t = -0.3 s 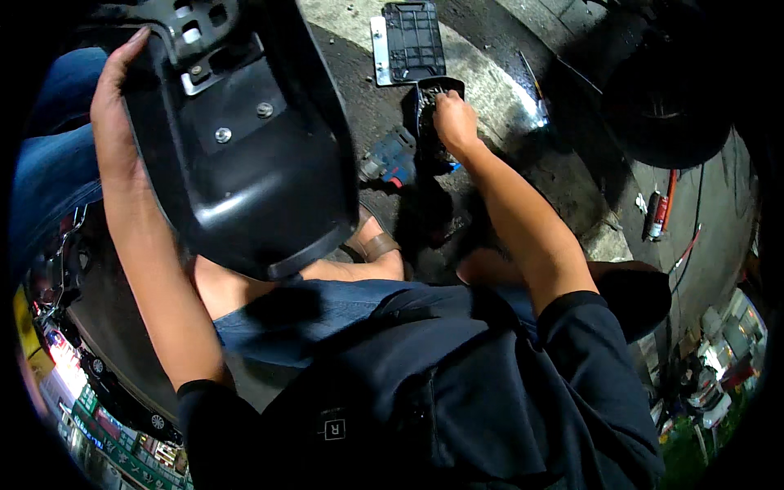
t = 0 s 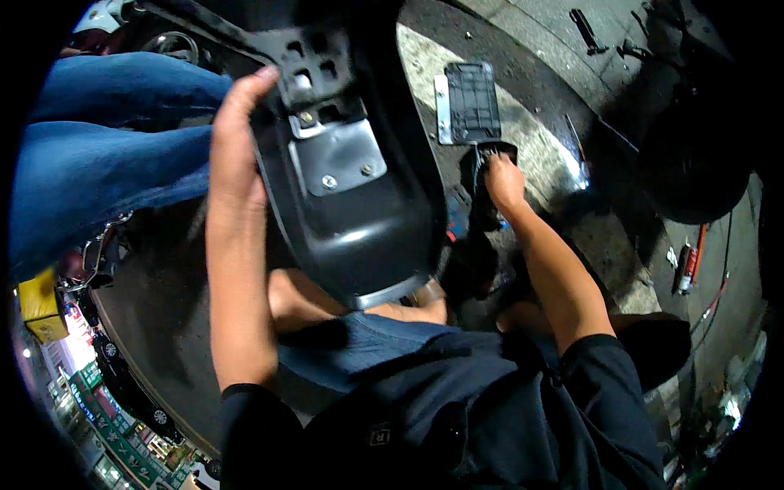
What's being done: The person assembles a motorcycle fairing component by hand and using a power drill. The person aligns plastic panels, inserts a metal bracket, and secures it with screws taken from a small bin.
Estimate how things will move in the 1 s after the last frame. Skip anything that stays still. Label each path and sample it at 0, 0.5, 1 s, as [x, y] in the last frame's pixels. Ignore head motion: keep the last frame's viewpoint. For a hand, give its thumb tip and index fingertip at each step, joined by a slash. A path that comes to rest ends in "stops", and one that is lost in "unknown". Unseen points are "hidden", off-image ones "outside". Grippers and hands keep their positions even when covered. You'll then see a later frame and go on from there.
black plastic motorcycle fender with metal bracket: [334, 132] [341, 138] [382, 141]
left hand: [264, 70]/[286, 73] [304, 77]/[315, 92] [321, 99]/[327, 85]
right hand: [490, 171]/[492, 165] [488, 160]/[492, 160] [445, 146]/[456, 126]

